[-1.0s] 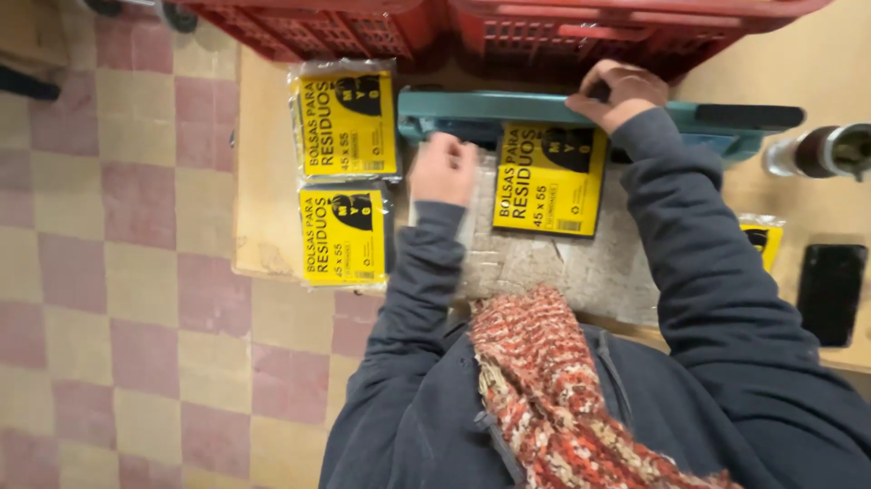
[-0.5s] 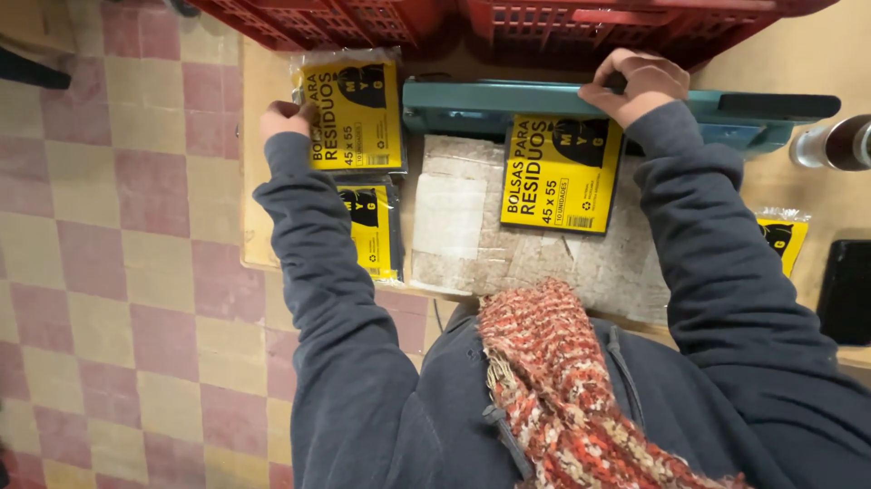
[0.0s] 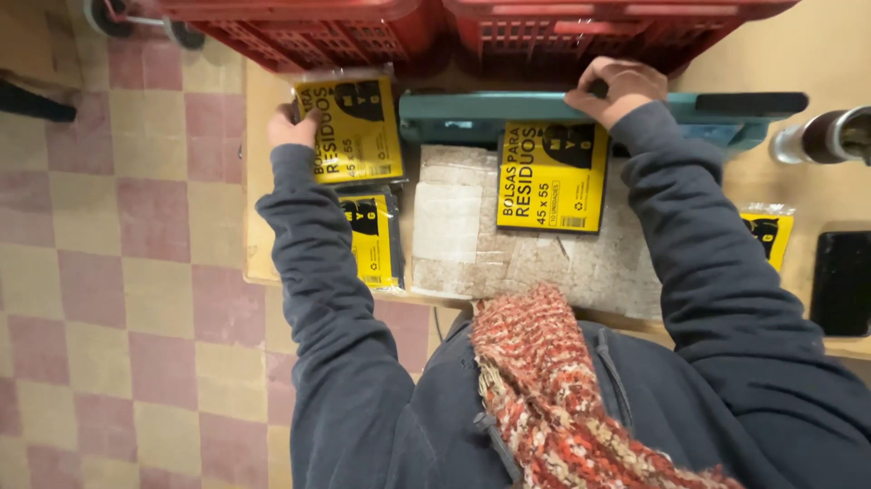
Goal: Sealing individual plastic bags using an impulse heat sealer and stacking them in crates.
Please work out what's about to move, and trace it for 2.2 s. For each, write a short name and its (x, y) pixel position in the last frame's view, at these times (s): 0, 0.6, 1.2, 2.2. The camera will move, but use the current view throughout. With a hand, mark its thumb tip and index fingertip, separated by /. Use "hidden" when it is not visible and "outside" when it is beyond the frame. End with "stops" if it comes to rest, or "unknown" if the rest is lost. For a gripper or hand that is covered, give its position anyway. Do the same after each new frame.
teal heat sealer lever arm: (592, 106) (632, 120) (657, 149) (657, 149)
yellow packet of trash bags: (551, 177) (551, 177) (719, 200) (735, 286)
yellow packet of trash bags: (350, 128) (341, 210) (446, 259) (541, 217)
left hand: (313, 109)/(301, 109) (299, 211)/(284, 199) (398, 255)/(387, 242) (491, 173)/(484, 170)
right hand: (568, 94)/(587, 87) (609, 101)/(613, 108) (779, 192)/(790, 170) (596, 162)/(596, 161)

